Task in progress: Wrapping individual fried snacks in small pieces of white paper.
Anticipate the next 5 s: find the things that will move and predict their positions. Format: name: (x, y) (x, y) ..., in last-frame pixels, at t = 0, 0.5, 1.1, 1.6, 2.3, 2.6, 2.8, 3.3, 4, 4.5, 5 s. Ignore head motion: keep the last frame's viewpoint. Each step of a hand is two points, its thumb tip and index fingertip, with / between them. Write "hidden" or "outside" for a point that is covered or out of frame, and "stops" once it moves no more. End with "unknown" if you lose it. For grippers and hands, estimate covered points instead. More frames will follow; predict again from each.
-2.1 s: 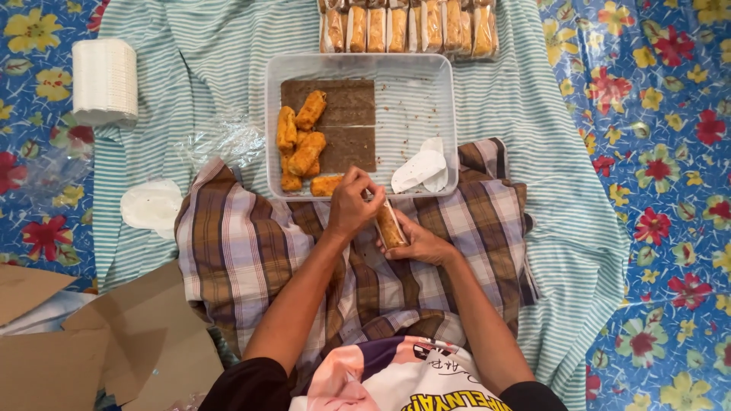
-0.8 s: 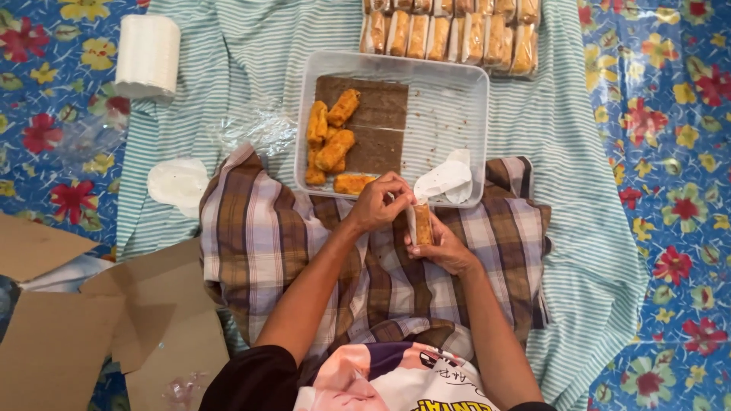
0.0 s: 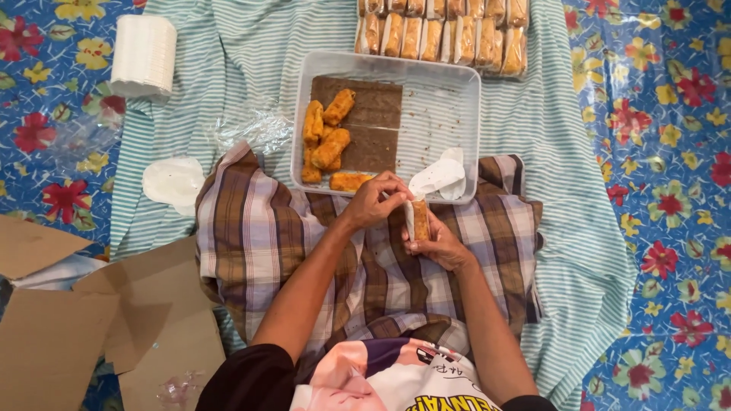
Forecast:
left hand: (405, 196)/(409, 196) (401, 202)/(412, 198) (403, 184)/(404, 184) (408, 194)/(409, 192) (408, 196)/(409, 195) (402, 185)/(403, 185) (409, 192)/(410, 190) (411, 193)/(407, 184) (415, 207)/(409, 186) (418, 216)/(412, 187) (411, 194)/(407, 176)
right hand: (409, 249)/(408, 205) (409, 251)/(408, 205) (412, 246)/(409, 204) (412, 247)/(409, 206) (412, 249)/(409, 208) (413, 247)/(410, 204) (413, 245)/(410, 203) (414, 238)/(409, 198) (422, 230)/(406, 201) (415, 235)/(407, 201) (412, 239)/(408, 197)

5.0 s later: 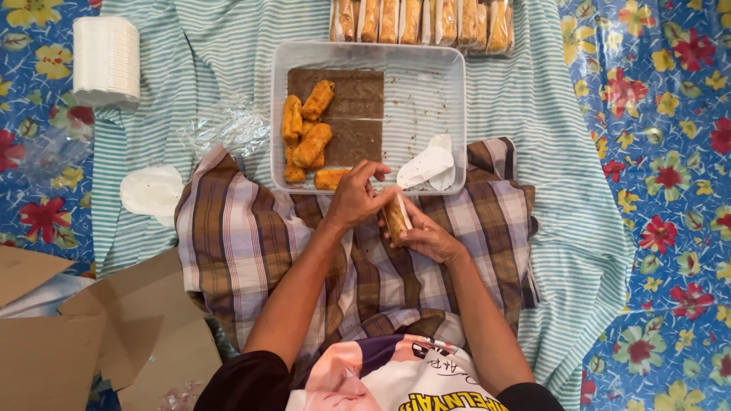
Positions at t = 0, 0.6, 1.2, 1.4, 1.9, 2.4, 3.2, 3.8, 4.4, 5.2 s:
fried snack in white paper and clear wrapper: (396, 218) (397, 215) (399, 212) (402, 216) (407, 209) (411, 207) (409, 209) (407, 208) (400, 213) (399, 213)
left hand: (395, 191)/(389, 172) (403, 207)/(394, 179) (401, 200)/(392, 178) (400, 195)/(389, 176) (400, 197)/(392, 172) (402, 199)/(394, 173) (398, 196)/(390, 171) (398, 196)/(391, 170) (395, 192)/(387, 171) (402, 204)/(397, 178)
right hand: (399, 237)/(393, 193) (400, 238)/(394, 193) (403, 234)/(397, 190) (407, 222)/(397, 189) (415, 213)/(406, 185) (420, 210)/(409, 183) (417, 210)/(403, 186) (416, 215)/(400, 188) (404, 226)/(396, 189) (413, 212)/(399, 187)

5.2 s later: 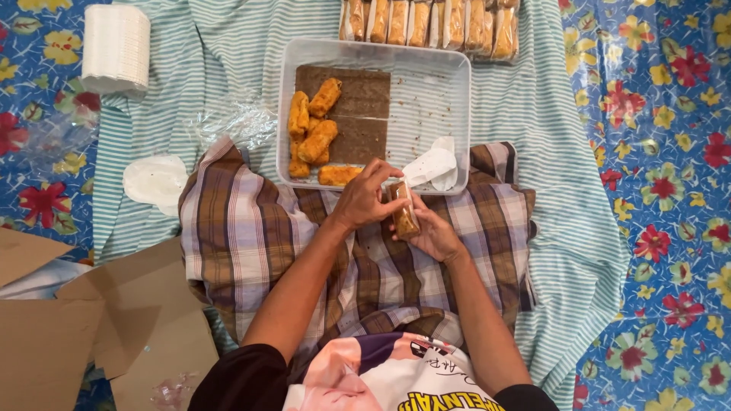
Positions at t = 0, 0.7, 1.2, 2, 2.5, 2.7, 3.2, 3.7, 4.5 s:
fried snack in white paper and clear wrapper: (402, 211) (400, 211) (399, 211) (401, 212) (413, 205) (411, 208) (415, 202) (418, 171) (407, 181)
left hand: (406, 202)/(402, 176) (407, 209)/(404, 178) (405, 208)/(404, 179) (403, 193)/(395, 170) (407, 205)/(400, 172) (400, 190)/(392, 166) (396, 180)/(388, 160) (407, 192)/(404, 182) (405, 203)/(402, 184)
right hand: (416, 211)/(402, 186) (404, 222)/(399, 186) (404, 224)/(399, 188) (405, 221)/(400, 186) (421, 214)/(411, 182) (421, 217)/(405, 186) (423, 215)/(414, 181) (414, 189)/(421, 155) (413, 181)/(413, 152)

